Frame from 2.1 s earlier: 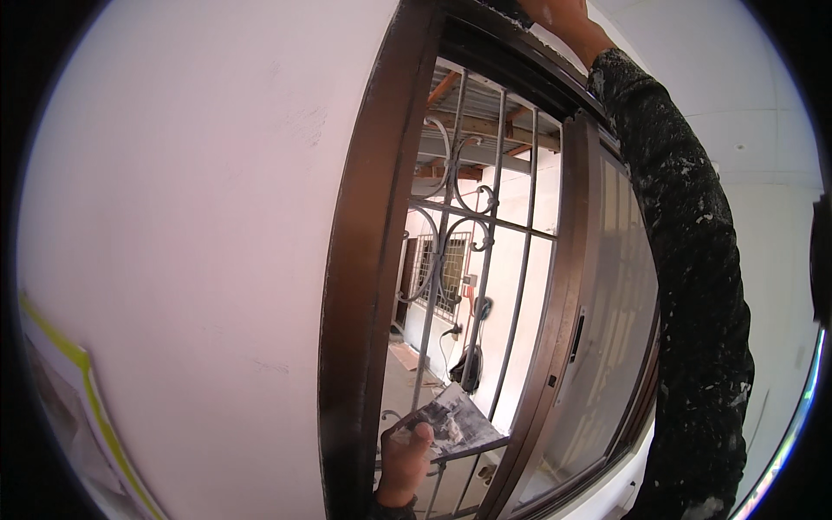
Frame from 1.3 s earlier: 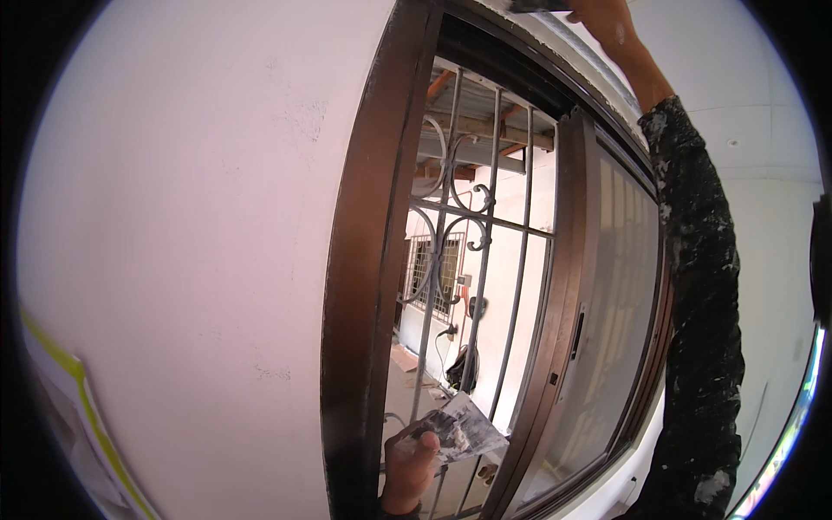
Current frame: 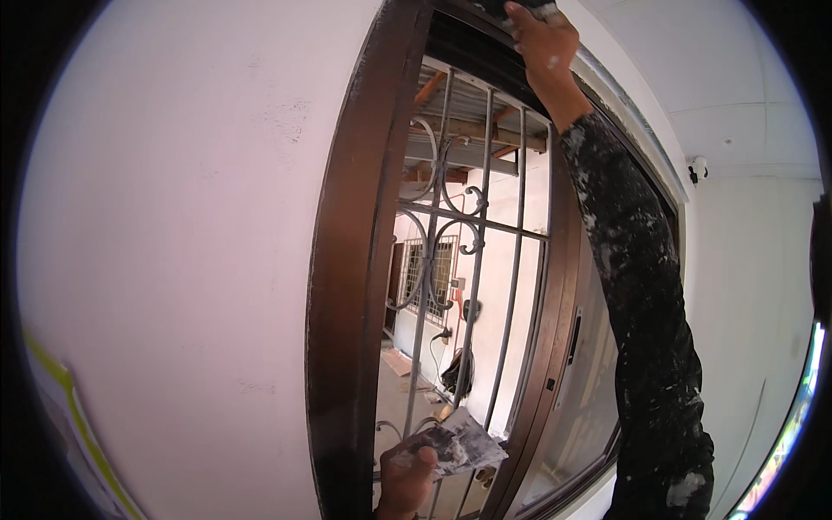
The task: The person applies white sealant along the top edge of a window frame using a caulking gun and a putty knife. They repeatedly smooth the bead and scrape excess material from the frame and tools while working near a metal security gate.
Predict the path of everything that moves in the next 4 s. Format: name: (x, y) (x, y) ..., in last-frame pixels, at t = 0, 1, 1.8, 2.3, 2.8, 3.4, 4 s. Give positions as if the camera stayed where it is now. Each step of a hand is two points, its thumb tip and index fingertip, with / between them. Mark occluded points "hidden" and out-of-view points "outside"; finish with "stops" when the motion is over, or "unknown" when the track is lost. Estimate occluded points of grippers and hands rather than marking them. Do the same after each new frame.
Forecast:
putty-covered gray metal scraper: (452, 445) (449, 439) (570, 440) (577, 409) (555, 405) (467, 416) (445, 448)
dark blue-black metal scraper: (517, 8) (579, 41) (615, 430) (634, 414) (637, 377) (621, 252) (524, 17)
left hand: (427, 438)/(427, 462) (426, 441)/(435, 431) (546, 415)/(561, 405) (564, 418)/(551, 392) (544, 417)/(529, 387) (454, 437)/(435, 414) (431, 453)/(429, 443)
right hand: (508, 7)/(519, 20) (575, 62)/(584, 78) (628, 396)/(604, 402) (658, 420)/(659, 410) (656, 396)/(661, 386) (647, 274)/(654, 259) outside

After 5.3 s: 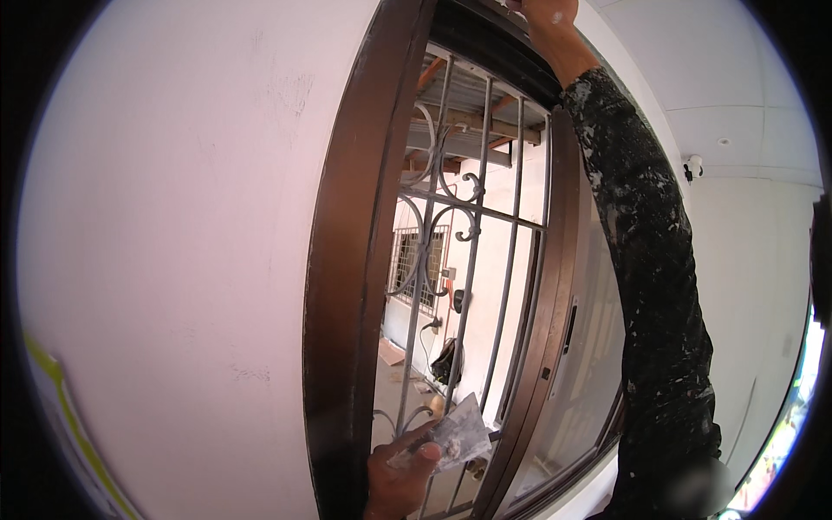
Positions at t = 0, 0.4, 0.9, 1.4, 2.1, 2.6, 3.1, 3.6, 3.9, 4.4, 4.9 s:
dark blue-black metal scraper: hidden (519, 13) (576, 27) (568, 18) (555, 5) (585, 29) outside (509, 4) (543, 4) (569, 12) (612, 55)
right hand: outside outside/(539, 6) (575, 43)/(579, 51) outside (557, 8)/(564, 19) (586, 41)/(593, 52) outside outside outside/(553, 8) (570, 26)/(582, 36) (611, 70)/(617, 81)

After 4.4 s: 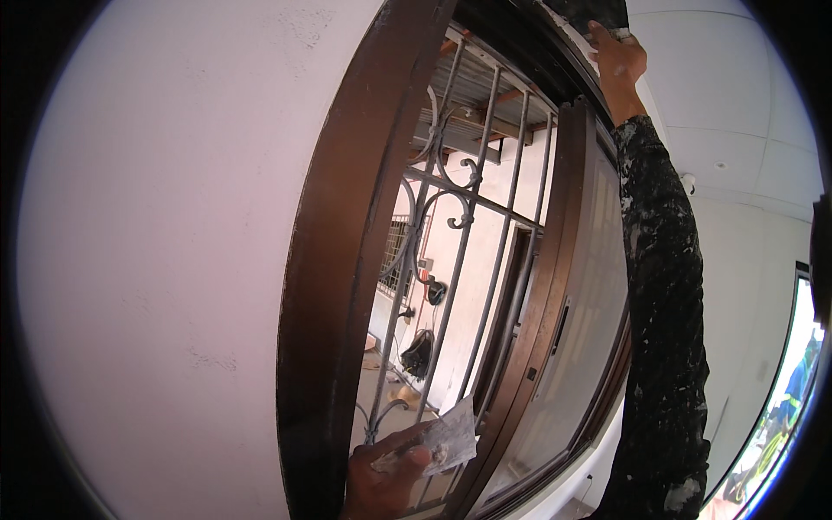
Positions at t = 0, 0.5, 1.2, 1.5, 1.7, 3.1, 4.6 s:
putty-covered gray metal scraper: (435, 441) (432, 439) (563, 474) (579, 462) (586, 426) (528, 423) (407, 432)
dark blue-black metal scraper: (591, 14) (629, 63) (613, 364) (607, 403) (631, 427) (627, 348) (607, 129)
left hand: (428, 447)/(424, 426) (422, 445)/(420, 424) (551, 443)/(558, 438) (571, 424)/(578, 420) (570, 404)/(579, 398) (520, 423)/(498, 402) (377, 455)/(366, 433)
right hand: (590, 27)/(600, 39) (626, 76)/(629, 88) (641, 345)/(618, 353) (627, 381)/(608, 391) (639, 408)/(622, 419) (637, 360)/(635, 340) (639, 171)/(647, 160)

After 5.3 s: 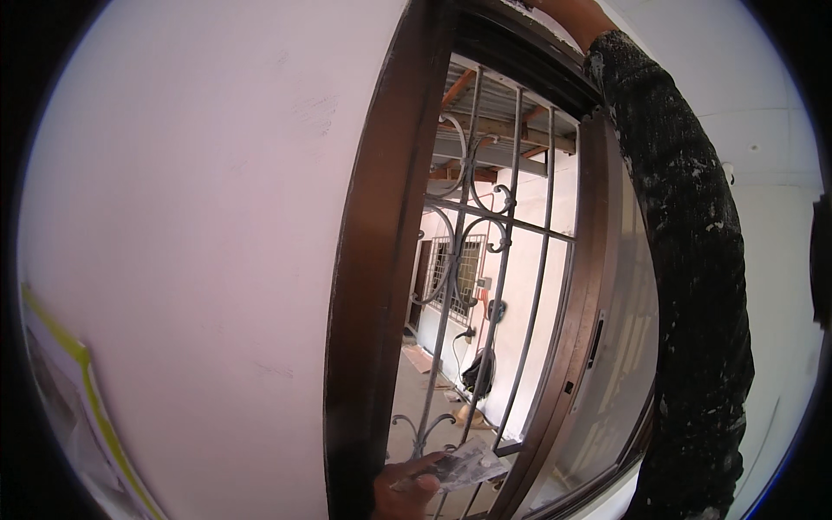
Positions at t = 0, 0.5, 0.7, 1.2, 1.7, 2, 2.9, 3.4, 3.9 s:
dark blue-black metal scraper: (563, 55) (530, 13) (519, 1) outside stops

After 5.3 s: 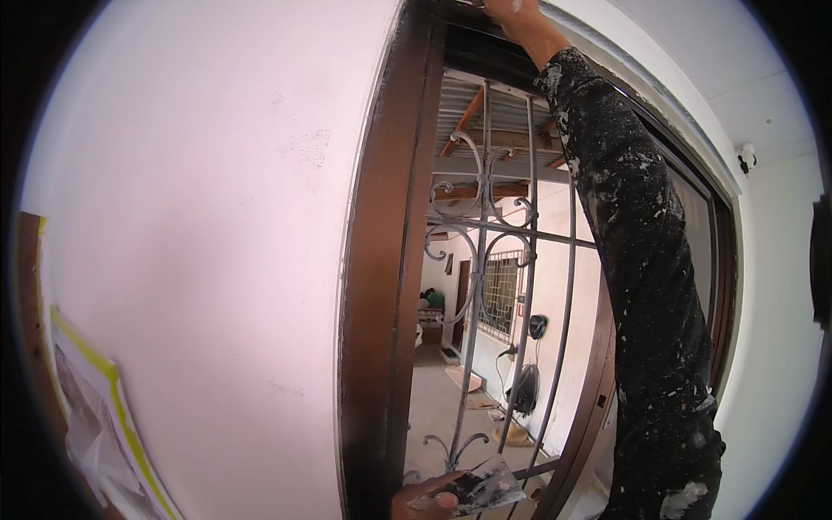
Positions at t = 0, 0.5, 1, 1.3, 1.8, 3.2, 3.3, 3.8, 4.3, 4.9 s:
dark blue-black metal scraper: hidden hidden hidden hidden hidden hidden hidden (553, 17) (534, 7) (538, 19)
left hand: (449, 495)/(464, 478) (451, 493)/(464, 464) (455, 492)/(463, 464) (455, 493)/(462, 464) (454, 492)/(462, 462) (452, 495)/(464, 467) (450, 494)/(464, 467) (453, 487)/(464, 460) (457, 490)/(465, 466) (457, 491)/(469, 468)
right hand: outside outside outside outside outside outside/(517, 3) outside/(529, 7) (546, 15)/(562, 30) (514, 1)/(536, 9) (541, 9)/(560, 22)

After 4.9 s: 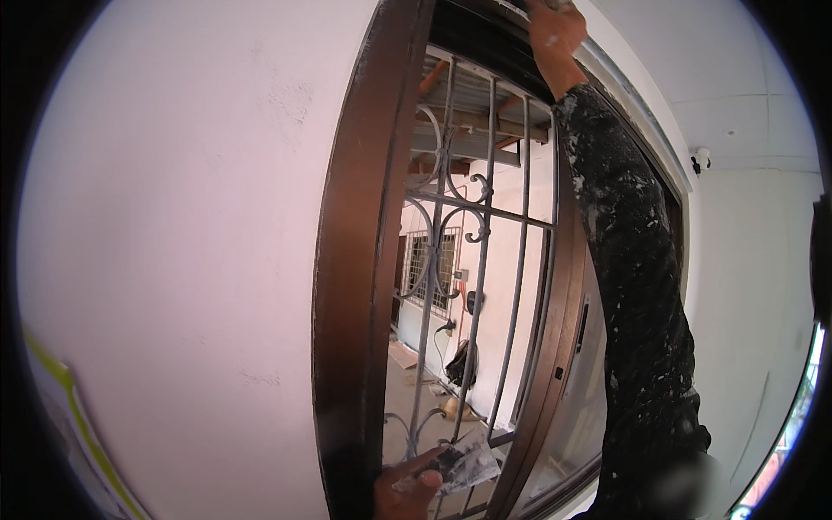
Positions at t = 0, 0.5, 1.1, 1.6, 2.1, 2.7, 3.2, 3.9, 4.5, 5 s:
putty-covered gray metal scraper: (458, 463) (451, 464) (585, 443) (616, 429) (622, 417) (630, 416) (631, 400) (610, 412) (606, 415) (594, 426)
dark blue-black metal scraper: (523, 6) (632, 103) (613, 320) (630, 393) (678, 361) (659, 362) (632, 412) (627, 411) (632, 419) (636, 429)
left hand: (438, 469)/(442, 444) (426, 460)/(427, 436) (563, 426)/(553, 413) (597, 401)/(600, 386) (620, 401)/(606, 398) (630, 408)/(617, 403) (636, 404)/(615, 387) (609, 399)/(592, 390) (610, 428)/(600, 402) (589, 436)/(598, 409)
right hand: outside/(544, 12) (635, 122)/(629, 133) (643, 298)/(610, 293) (643, 366)/(620, 368) (670, 361)/(665, 367) (664, 366)/(657, 369) (650, 412)/(654, 403) (641, 414)/(631, 407) (639, 406)/(649, 393) (641, 410)/(651, 399)

